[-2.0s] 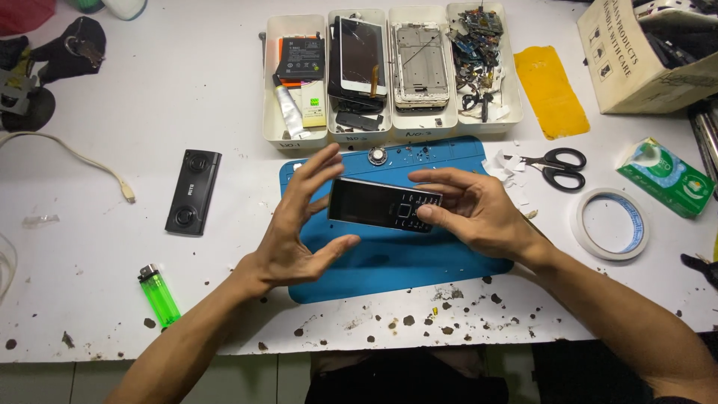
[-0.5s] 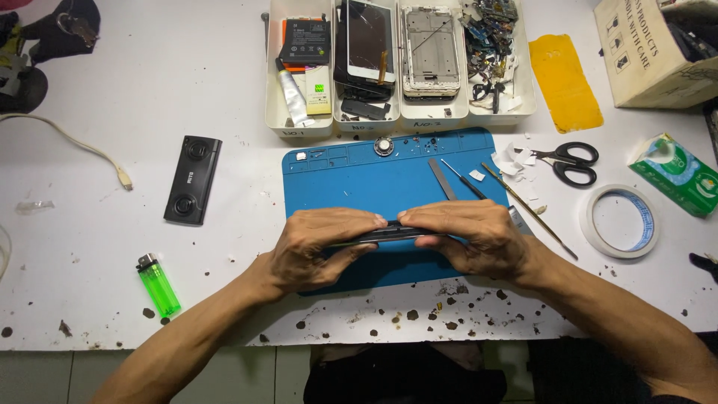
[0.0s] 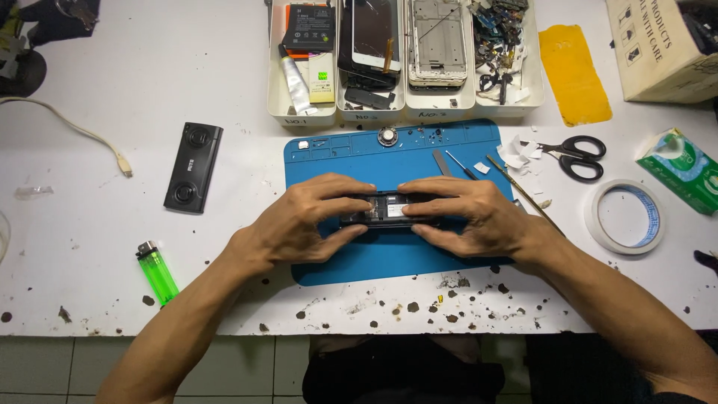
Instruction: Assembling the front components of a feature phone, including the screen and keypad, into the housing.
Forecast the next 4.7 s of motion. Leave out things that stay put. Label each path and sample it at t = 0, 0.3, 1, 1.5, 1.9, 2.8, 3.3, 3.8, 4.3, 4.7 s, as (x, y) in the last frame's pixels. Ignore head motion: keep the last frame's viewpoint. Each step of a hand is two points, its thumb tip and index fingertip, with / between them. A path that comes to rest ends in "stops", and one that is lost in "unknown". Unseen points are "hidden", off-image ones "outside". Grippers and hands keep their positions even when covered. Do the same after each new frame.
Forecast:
black feature phone: (387, 211) (388, 213) (387, 213) (395, 229) (398, 207) (399, 161) (394, 164) (395, 163) (420, 175) (412, 186)
left hand: (362, 224)/(371, 209) (358, 228)/(367, 194) (355, 233)/(370, 191) (365, 236)/(381, 222) (366, 207)/(385, 210) (382, 201)/(375, 126) (379, 200)/(377, 129) (382, 200)/(377, 128) (380, 185)/(390, 156) (385, 194)/(386, 169)
right hand: (417, 224)/(404, 213) (410, 233)/(397, 201) (409, 229)/(399, 188) (411, 233)/(400, 219) (426, 244)/(396, 198) (402, 196)/(394, 167) (396, 199)/(389, 173) (397, 198)/(389, 171) (417, 193)/(415, 157) (424, 197)/(416, 175)

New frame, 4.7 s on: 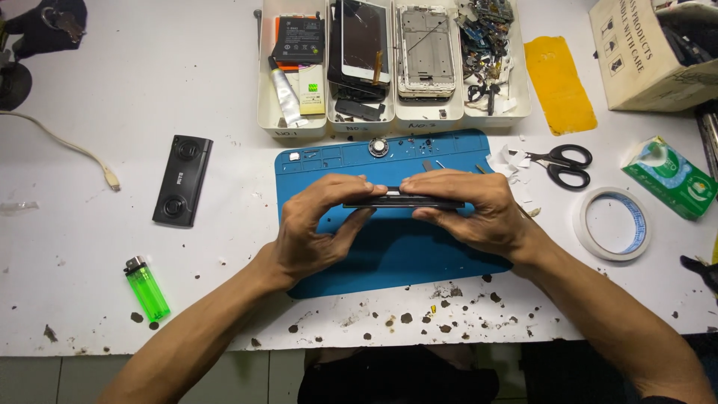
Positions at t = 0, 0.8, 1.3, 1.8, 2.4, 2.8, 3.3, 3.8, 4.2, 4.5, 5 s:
black feature phone: (403, 201) (408, 206) (407, 201) (402, 203) (423, 206) (397, 182) (391, 183) stops
left hand: (377, 208)/(377, 185) (374, 211)/(391, 187) (366, 195)/(382, 172) (361, 193)/(378, 179) (376, 232)/(395, 203) (376, 224)/(391, 190) (368, 213)/(381, 185) (371, 220)/(388, 188) (371, 222)/(387, 192) (369, 216)/(388, 184) (370, 216)/(388, 180)
right hand: (415, 211)/(407, 190) (426, 209)/(417, 196) (426, 195)/(416, 188) (420, 192)/(411, 187) (427, 181)/(424, 153) (406, 221)/(390, 175) (406, 212)/(388, 174) (402, 215)/(382, 181) (401, 219)/(381, 182) (399, 217)/(382, 178) (400, 213)/(384, 178)

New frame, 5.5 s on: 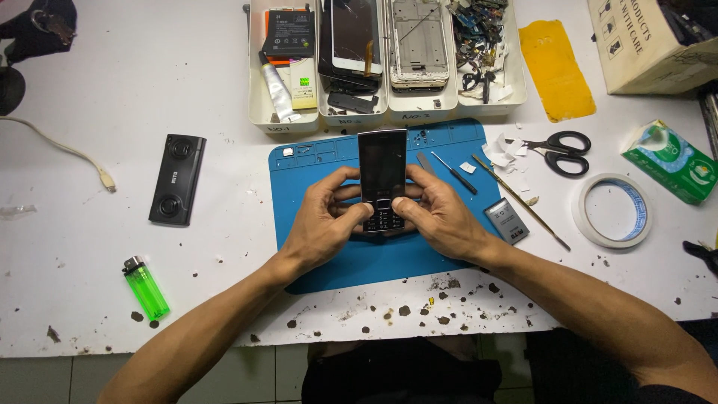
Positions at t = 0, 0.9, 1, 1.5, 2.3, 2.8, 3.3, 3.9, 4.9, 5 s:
black feature phone: (383, 182) (381, 182) (382, 183) (383, 180) (382, 179) (378, 190) (354, 242) (357, 234) (378, 208) (375, 211)
left hand: (367, 208)/(381, 181) (365, 207)/(380, 182) (366, 206)/(382, 181) (367, 204)/(381, 177) (366, 212)/(383, 171) (376, 208)/(379, 188) (367, 251)/(363, 230) (381, 244)/(370, 228) (365, 229)/(384, 175) (374, 220)/(385, 191)
right hand: (397, 201)/(380, 174) (392, 209)/(377, 181) (394, 211)/(378, 182) (395, 211)/(379, 177) (392, 209)/(376, 174) (395, 213)/(390, 179) (396, 233)/(399, 234) (391, 249)/(402, 236) (416, 218)/(426, 205) (412, 213)/(421, 203)

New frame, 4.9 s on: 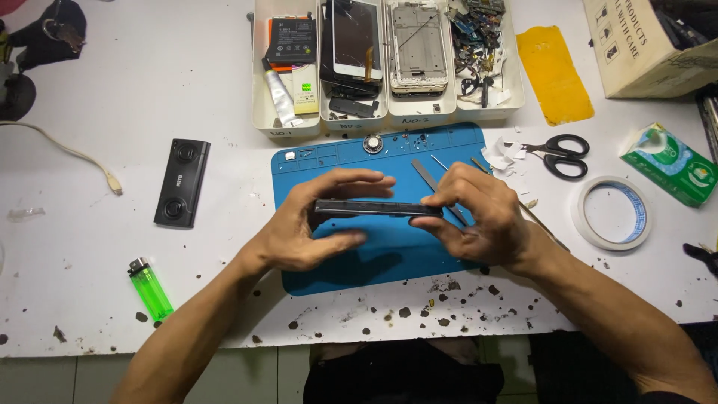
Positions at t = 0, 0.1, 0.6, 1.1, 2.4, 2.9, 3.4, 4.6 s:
black feature phone: (377, 209) (374, 212) (371, 206) (365, 212) (369, 187) (370, 194) (371, 192) (369, 224)
left hand: (364, 229)/(383, 176) (373, 221)/(383, 192) (367, 204)/(375, 199) (392, 244)/(386, 183) (378, 219)/(344, 139) (375, 209)/(374, 194) (378, 208)/(380, 192) (387, 237)/(392, 245)
right hand: (414, 218)/(424, 206) (410, 214)/(419, 204) (412, 193)/(399, 201) (406, 194)/(390, 215) (405, 208)/(419, 200) (410, 206)/(423, 199) (408, 212)/(419, 206) (411, 225)/(399, 229)

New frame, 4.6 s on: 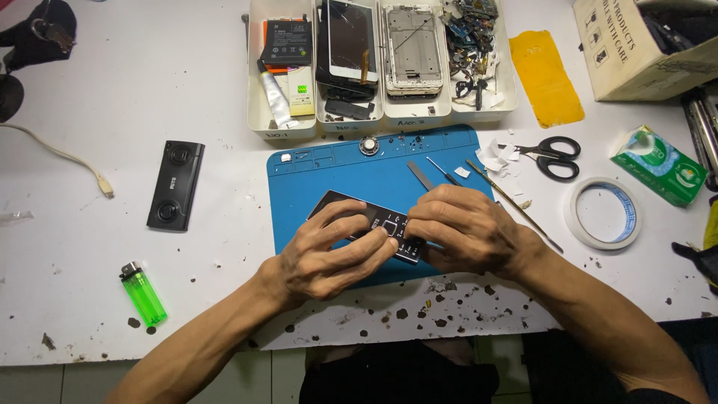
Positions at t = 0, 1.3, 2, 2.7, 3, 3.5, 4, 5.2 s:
black feature phone: (368, 226) (370, 196) (368, 195) (375, 188) (372, 177) (371, 176) (375, 156) (384, 179)
left hand: (387, 239)/(392, 246) (380, 223)/(357, 138) (375, 210)/(343, 137) (371, 202)/(365, 182) (369, 191)/(364, 169) (374, 214)/(365, 193) (377, 208)/(370, 193) (370, 213)/(379, 188)
right hand: (410, 227)/(398, 230) (383, 234)/(377, 190) (386, 233)/(371, 192) (391, 203)/(370, 190) (388, 213)/(370, 198) (382, 217)/(374, 207) (389, 201)/(385, 213) (383, 214)/(382, 201)

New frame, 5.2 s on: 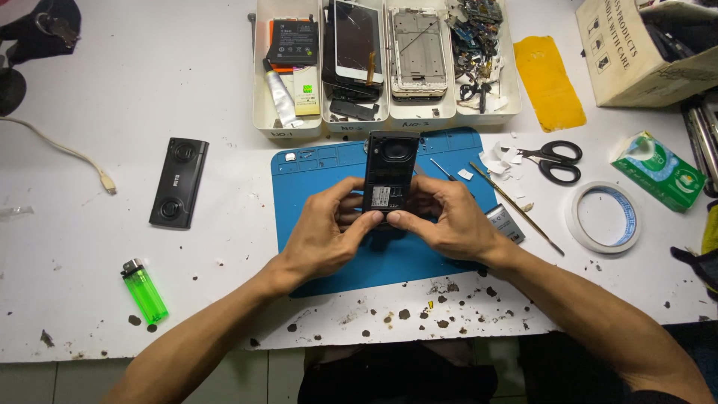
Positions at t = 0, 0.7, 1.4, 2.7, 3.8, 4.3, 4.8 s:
black feature phone: (389, 180) (384, 181) (406, 219) (404, 234) (374, 220) (385, 212) (392, 207)
left hand: (375, 213)/(385, 188) (377, 207)/(384, 190) (387, 228)/(396, 226) (388, 225)/(398, 217) (344, 243)/(352, 205) (345, 223)/(353, 197) (346, 216)/(361, 196)
right hand: (388, 214)/(387, 202) (397, 206)/(394, 207) (406, 214)/(413, 239) (411, 218)/(410, 231) (402, 240)/(401, 204) (412, 221)/(402, 199) (428, 210)/(412, 193)

